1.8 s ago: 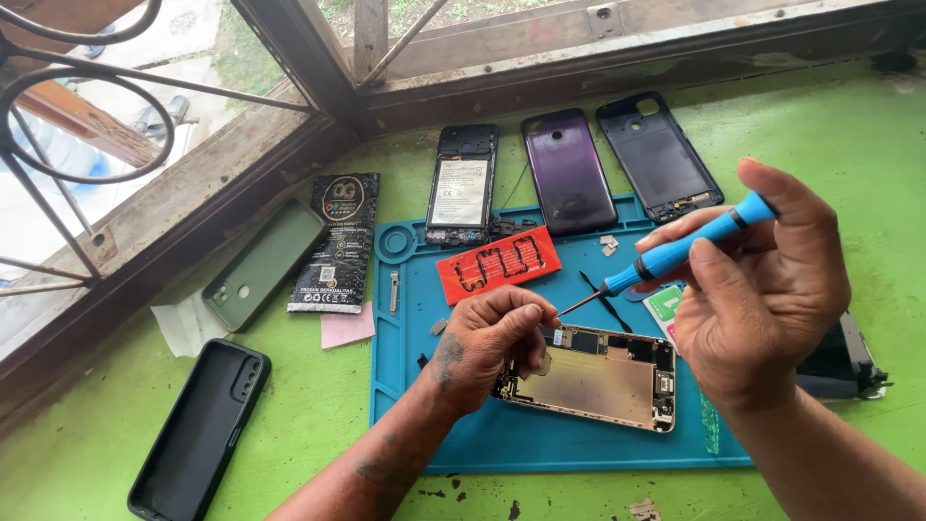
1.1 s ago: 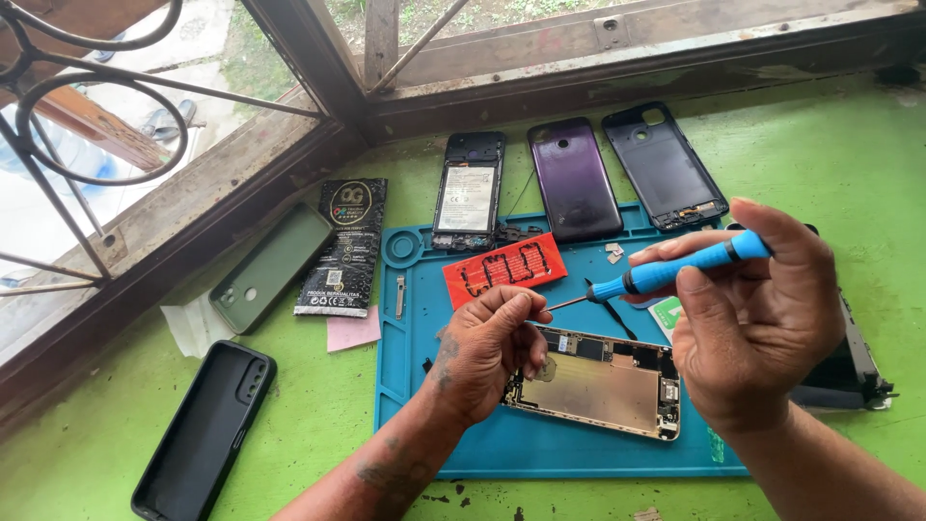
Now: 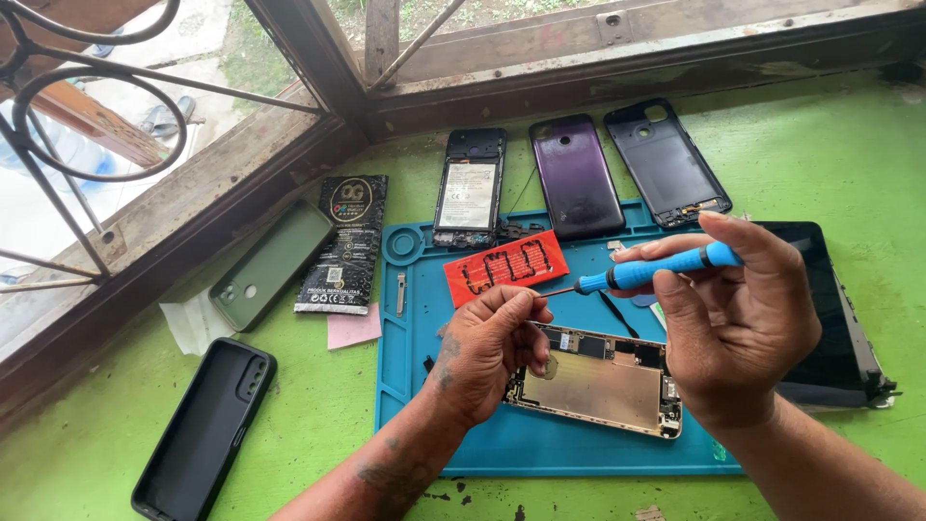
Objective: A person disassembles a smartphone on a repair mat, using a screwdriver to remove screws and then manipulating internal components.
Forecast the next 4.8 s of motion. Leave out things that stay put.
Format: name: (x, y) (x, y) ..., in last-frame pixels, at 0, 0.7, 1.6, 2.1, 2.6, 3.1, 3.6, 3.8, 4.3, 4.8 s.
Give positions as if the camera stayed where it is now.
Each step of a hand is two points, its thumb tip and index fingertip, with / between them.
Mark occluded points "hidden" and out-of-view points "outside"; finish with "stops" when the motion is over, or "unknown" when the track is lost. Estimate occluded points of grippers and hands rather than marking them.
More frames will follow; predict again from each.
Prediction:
blue precision screwdriver: (644, 272) (637, 277) (659, 266) (626, 283) (610, 292) (604, 291) (602, 290) (601, 291) (596, 294) (589, 298)
left hand: (530, 295)/(539, 309) (529, 294)/(540, 307) (525, 300)/(537, 311) (559, 353)/(557, 333) (569, 366)/(569, 334) (568, 367)/(568, 337) (569, 366)/(567, 338) (569, 366)/(567, 338) (570, 368)/(566, 339) (570, 372)/(564, 321)
right hand: (666, 266)/(706, 220) (658, 275)/(700, 234) (680, 249)/(714, 201) (637, 261)/(642, 219) (626, 266)/(618, 229) (613, 271)/(607, 233) (612, 270)/(602, 234) (613, 270)/(600, 235) (610, 274)/(597, 239) (598, 284)/(584, 256)

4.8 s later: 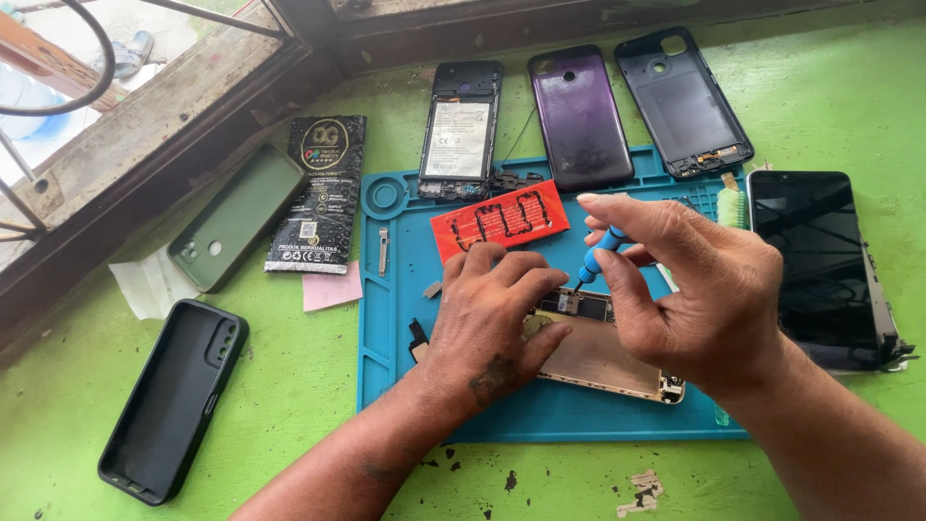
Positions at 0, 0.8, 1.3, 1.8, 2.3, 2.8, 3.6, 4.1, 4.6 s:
blue precision screwdriver: (598, 256) (593, 267) (592, 272) (593, 275) (590, 276) stops
right hand: (607, 241)/(594, 207) (600, 247)/(582, 219) (600, 246)/(583, 215) (601, 248)/(580, 226) (589, 258)/(572, 235) (615, 252)/(575, 226) (605, 255)/(568, 238) (590, 267)/(564, 245) (605, 264)/(575, 243)

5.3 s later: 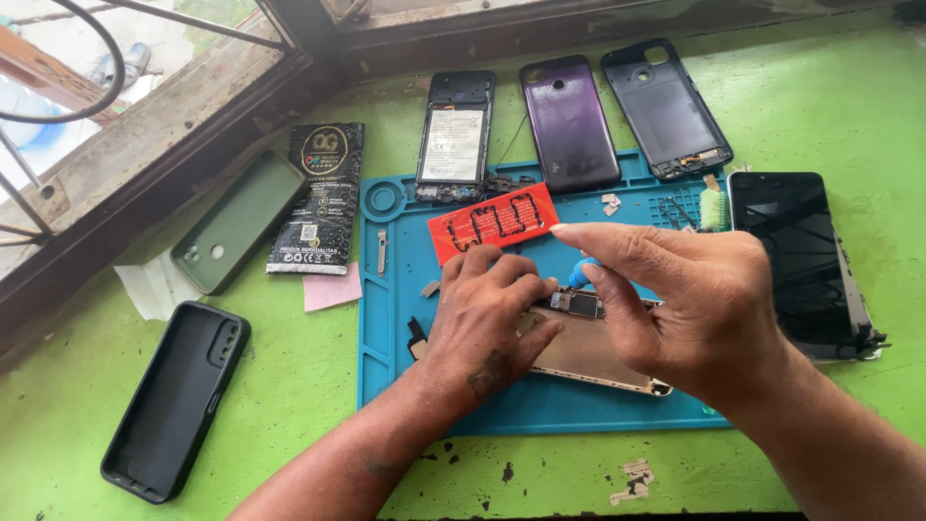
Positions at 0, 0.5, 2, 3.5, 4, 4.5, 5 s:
blue precision screwdriver: (580, 274) hidden (680, 179) (647, 193) (642, 214) (608, 292) (600, 244)
left hand: (559, 326)/(550, 290) (559, 320)/(549, 291) (491, 266)/(502, 226) (471, 246)/(477, 211) (475, 257)/(480, 211) (479, 257)/(485, 213) (464, 247)/(471, 198)
right hand: (595, 256)/(567, 234) (590, 258)/(559, 252) (724, 136)/(747, 64) (674, 148)/(683, 92) (651, 166)/(662, 111) (575, 249)/(549, 218) (586, 253)/(565, 218)

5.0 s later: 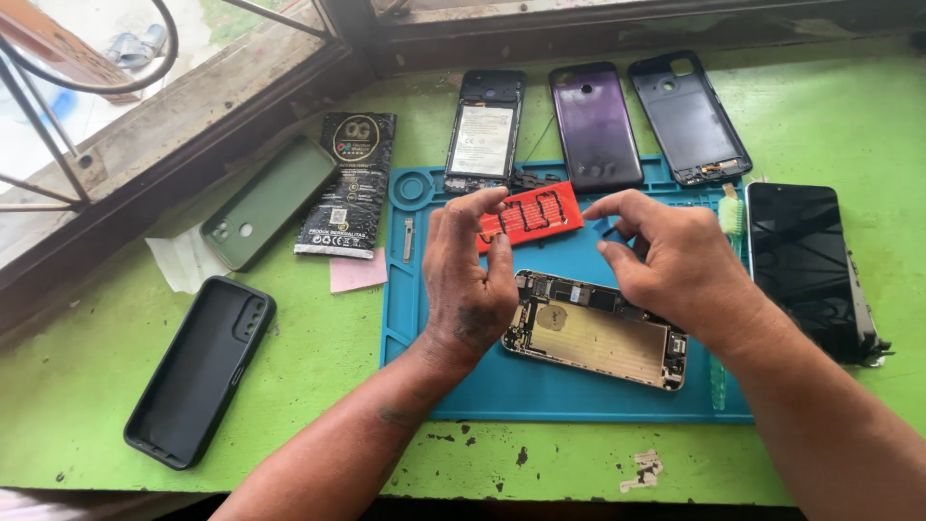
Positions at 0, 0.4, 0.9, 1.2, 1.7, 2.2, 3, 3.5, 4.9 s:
blue precision screwdriver: (622, 243) (629, 216) (652, 222) (651, 205) (651, 214) (639, 218) (611, 226) (614, 233) hidden
red screw holder plate: (522, 216) (522, 216) (522, 216) (522, 216) (522, 216) (520, 217) (525, 210) (533, 194) (613, 222)
left hand: (492, 239)/(505, 191) (512, 244)/(532, 219) (520, 244)/(540, 232) (488, 230)/(516, 204) (504, 257)/(509, 193) (504, 252)/(508, 190) (506, 233)/(510, 211) (507, 198)/(509, 199) (565, 229)/(573, 228)
right hand: (607, 251)/(590, 216) (618, 223)/(607, 193) (633, 211)/(625, 179) (637, 206)/(632, 168) (632, 211)/(626, 179) (622, 214)/(614, 177) (609, 235)/(593, 206) (606, 237)/(594, 173) (652, 185)/(604, 184)

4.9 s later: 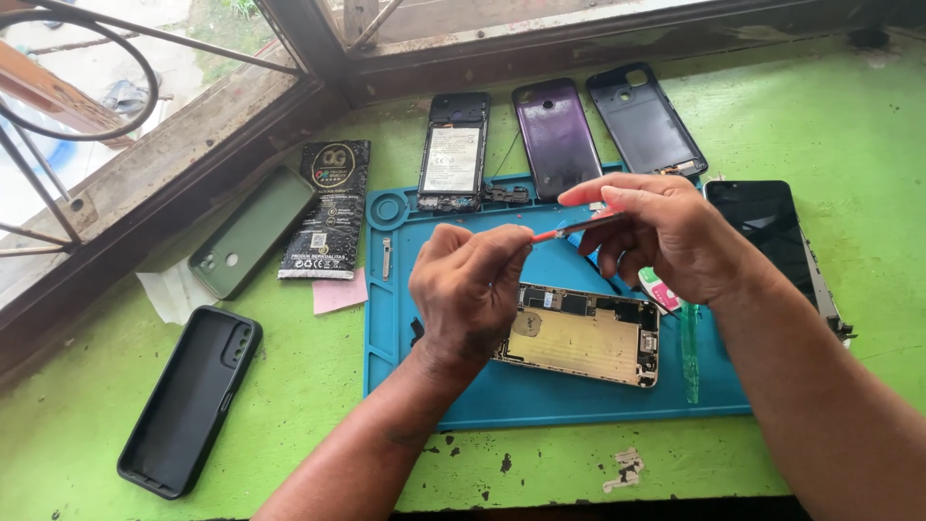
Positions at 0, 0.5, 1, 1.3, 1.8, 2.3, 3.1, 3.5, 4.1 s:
red screw holder plate: (567, 230) (604, 222) (713, 228) (691, 239) (687, 237) (680, 248) (681, 233) stops
left hand: (525, 240)/(532, 238) (559, 264)/(555, 245) (491, 232)/(491, 215) (483, 232)/(485, 215) (458, 241)/(464, 221) (448, 258)/(454, 231) (453, 258)/(457, 232) (462, 254)/(465, 239) (461, 255)/(463, 248)
right hand: (608, 193)/(567, 195) (646, 222)/(610, 159) (738, 197)/(711, 182) (712, 210)/(678, 189) (709, 204)/(683, 179) (701, 192)/(689, 180) (540, 244)/(533, 231) (534, 251)/(528, 241) (548, 241)/(540, 227)

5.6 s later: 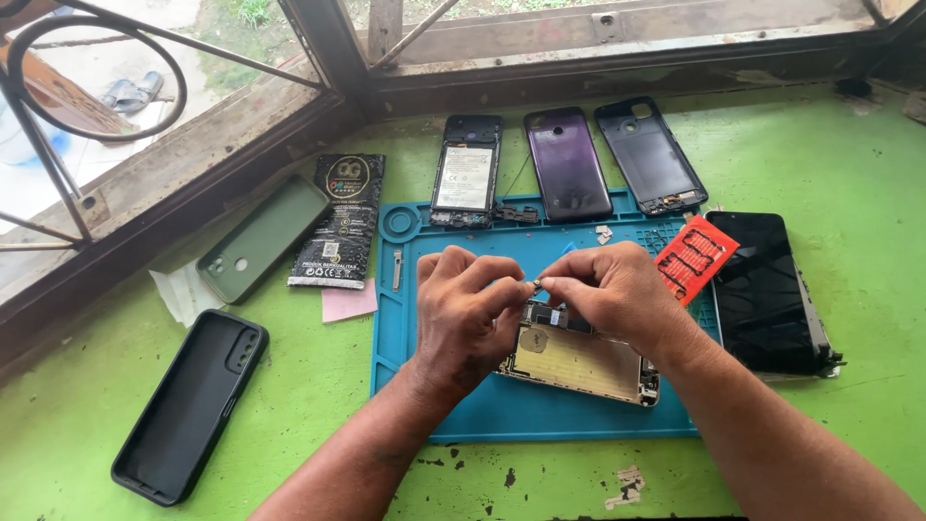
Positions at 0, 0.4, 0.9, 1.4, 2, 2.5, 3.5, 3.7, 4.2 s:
small black phone component: (534, 285) (541, 285) (545, 286) (549, 288) (551, 293) (541, 284) (543, 290) (541, 287) (541, 296)
left hand: (528, 284)/(523, 301) (529, 284)/(531, 297) (540, 292)/(536, 284) (535, 299)/(538, 291) (547, 294)/(539, 297) (532, 287)/(529, 285) (542, 299)/(535, 283) (540, 298)/(531, 284) (504, 269)/(507, 276)
right hand: (546, 284)/(534, 290) (549, 282)/(543, 292) (556, 279)/(549, 290) (558, 282)/(555, 296) (556, 288)/(555, 303) (557, 296)/(540, 291) (552, 299)/(555, 312) stops

